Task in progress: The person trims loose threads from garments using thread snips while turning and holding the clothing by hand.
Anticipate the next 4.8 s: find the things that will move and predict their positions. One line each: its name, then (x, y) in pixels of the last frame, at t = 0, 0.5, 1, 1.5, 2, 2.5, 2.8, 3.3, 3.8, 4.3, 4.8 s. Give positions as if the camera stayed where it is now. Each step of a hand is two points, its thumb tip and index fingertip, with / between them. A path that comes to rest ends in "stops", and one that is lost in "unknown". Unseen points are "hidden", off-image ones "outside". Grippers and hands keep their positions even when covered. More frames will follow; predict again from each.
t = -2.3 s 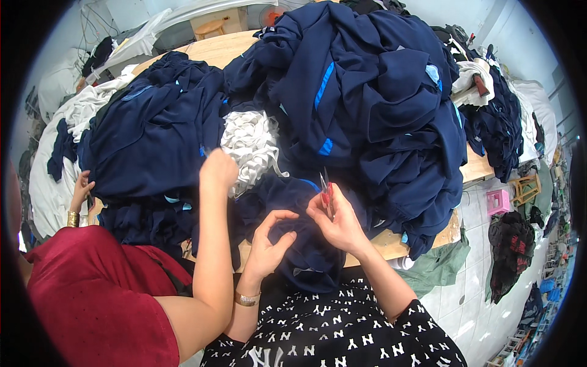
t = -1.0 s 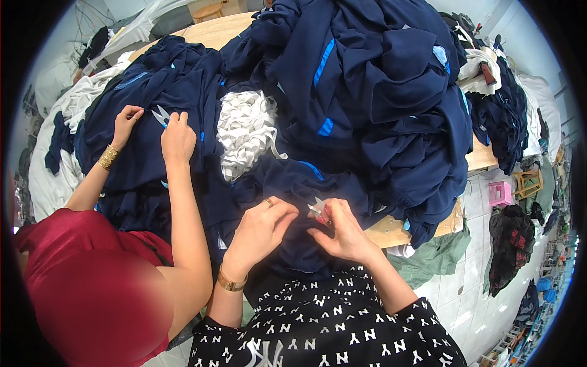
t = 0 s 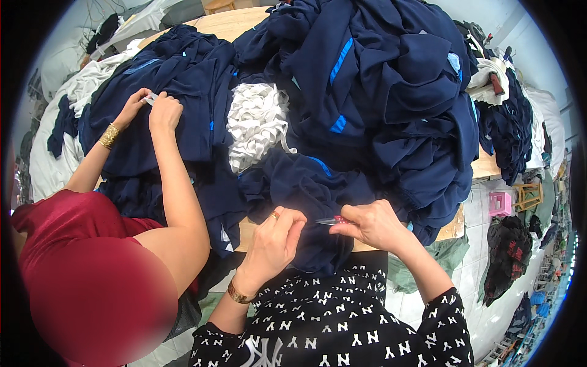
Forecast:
red thread snips: (334, 221) (331, 226) (326, 227) (322, 218) (309, 224) (309, 226) (310, 228) (313, 229) (312, 233) (352, 224) (331, 202)
left hand: (300, 225)/(299, 222) (301, 228)/(300, 224) (302, 228)/(300, 226) (291, 211)/(293, 211) (290, 207)/(294, 204) (292, 207)/(295, 202) (294, 207)/(298, 202) (298, 207)/(302, 203) (281, 197)/(288, 192) (318, 230)/(305, 221) (317, 227)/(299, 219)
right hand: (331, 233)/(354, 221) (328, 239)/(350, 225) (325, 240)/(345, 224) (319, 232)/(343, 219) (305, 236)/(331, 227) unknown

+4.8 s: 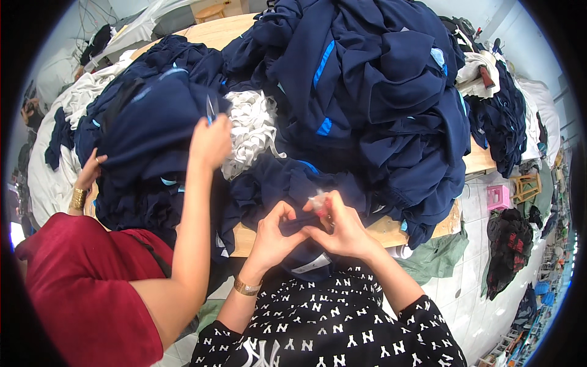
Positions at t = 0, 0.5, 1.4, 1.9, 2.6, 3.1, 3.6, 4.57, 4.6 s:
red thread snips: (320, 205) (336, 182) (335, 199) (330, 203) (336, 204) (321, 235) (311, 214) (320, 224) (320, 224)
left hand: (308, 230)/(290, 222) (303, 222)/(298, 214) (296, 232)/(296, 225) (289, 223)/(291, 221) (299, 233)/(300, 230) (289, 219)/(293, 221) (299, 238)/(302, 229) (297, 225)/(298, 224) (297, 225)/(298, 224)
right hand: (309, 228)/(319, 206) (310, 204)/(321, 194) (317, 217)/(325, 206) (316, 222)/(324, 209) (319, 219)/(329, 210) (315, 242)/(310, 231) (312, 222)/(314, 217) (316, 236)/(341, 223) (315, 236)/(341, 223)

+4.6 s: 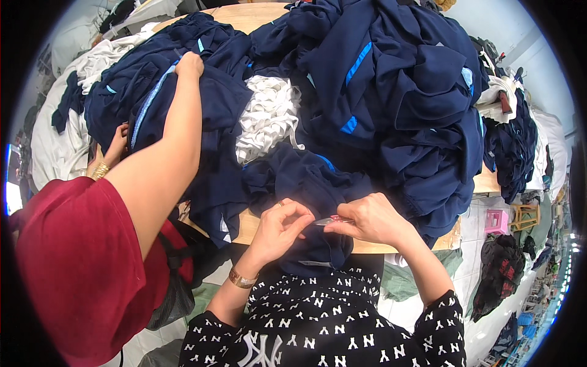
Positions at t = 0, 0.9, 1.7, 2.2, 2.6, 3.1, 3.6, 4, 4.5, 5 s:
red thread snips: (333, 220) (336, 205) (398, 191) (353, 182) (348, 187) (365, 181) (324, 238) (376, 176) (361, 175) (359, 194)
navy garment with blue trim and label: (308, 206) (305, 207) (327, 199) (311, 199) (316, 198) (312, 197) (307, 192) (314, 190) (312, 191) (316, 196)
left hand: (309, 218)/(310, 218) (306, 212)/(306, 213) (326, 229)/(317, 217) (308, 207)/(296, 200) (320, 210)/(311, 196) (290, 195)/(291, 199) (268, 180)/(277, 185) (311, 199)/(316, 194) (309, 194)/(311, 186) (340, 218)/(340, 211)
right hand: (328, 232)/(352, 222) (334, 218)/(352, 209) (377, 193)/(390, 196) (353, 180)/(356, 176) (330, 186)/(333, 185) (339, 184)/(358, 194) (316, 229)/(338, 225) (344, 176)/(367, 190) (329, 179)/(352, 191) (343, 195)/(376, 199)

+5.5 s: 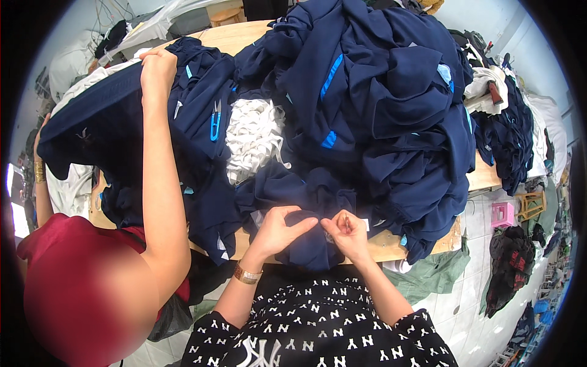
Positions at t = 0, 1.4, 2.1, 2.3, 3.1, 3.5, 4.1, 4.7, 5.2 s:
red thread snips: (347, 223) (346, 209) (355, 196) (342, 208) (334, 219) (340, 216) (322, 231) (338, 217) (331, 210)
left hand: (314, 221)/(308, 220) (317, 231)/(317, 213) (316, 230)/(314, 214) (312, 231)/(312, 217) (314, 234)/(314, 218) (317, 233)/(316, 218) (317, 234)/(316, 220) (320, 234)/(313, 212) (320, 229)/(315, 210)
right hand: (324, 220)/(341, 231) (326, 210)/(324, 207) (332, 202)/(330, 205) (340, 210)/(345, 217) (329, 228)/(349, 219) (325, 228)/(329, 211) (329, 226)/(318, 218) (321, 225)/(322, 217) (327, 216)/(327, 210)

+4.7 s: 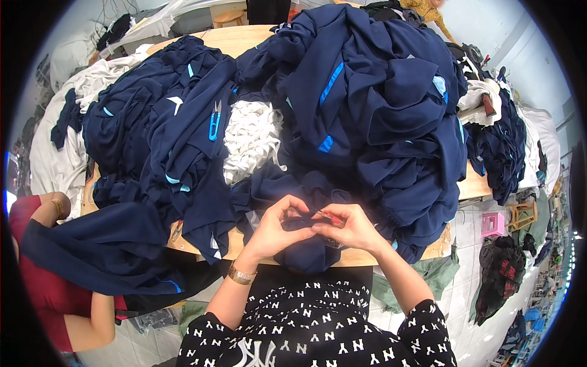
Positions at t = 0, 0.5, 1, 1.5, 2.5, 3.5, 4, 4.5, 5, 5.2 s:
red thread snips: (332, 218) (324, 212) (316, 206) (331, 214) (332, 223) (321, 229) (321, 229) (328, 226) (337, 210) (339, 208)
left hand: (314, 234)/(307, 213) (314, 230)/(309, 211) (307, 221)/(306, 212) (305, 223)/(304, 222) (306, 224)/(303, 223) (305, 219)/(303, 224) (306, 219)/(304, 223) (303, 215)/(299, 214) (312, 231)/(306, 219) (312, 233)/(306, 220)
right hand: (315, 226)/(316, 218) (321, 217)/(321, 212) (310, 216)/(315, 215) (330, 213)/(335, 220) (325, 234)/(350, 221) (317, 239)/(340, 228) (318, 239)/(339, 228) (318, 237)/(323, 227) (317, 223)/(317, 213) (323, 210)/(324, 208)

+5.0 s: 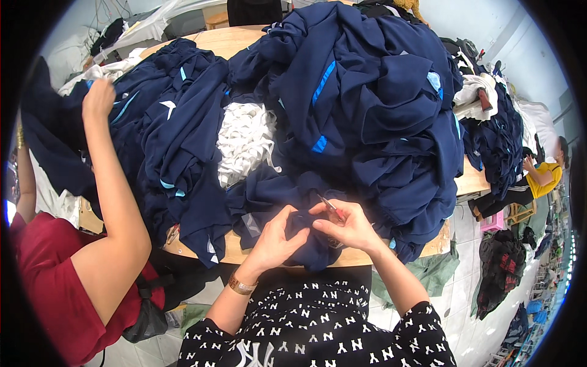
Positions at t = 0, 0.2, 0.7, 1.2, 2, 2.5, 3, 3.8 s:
red thread snips: (334, 210) (337, 209) (332, 213) (320, 212) (328, 228) (326, 232) (330, 225) (339, 218)
left hand: (309, 232)/(303, 220) (310, 234)/(303, 221) (312, 240)/(303, 220) (313, 232)/(312, 220) (304, 226)/(302, 225) (303, 228)/(301, 227) (302, 223)/(300, 223) (318, 222)/(313, 213)
right hand: (314, 224)/(314, 214) (321, 211)/(321, 209) (315, 219)/(322, 215) (318, 218)/(322, 208) (323, 237)/(345, 230) (321, 242)/(342, 233) (325, 236)/(344, 226) (332, 221)/(328, 209)

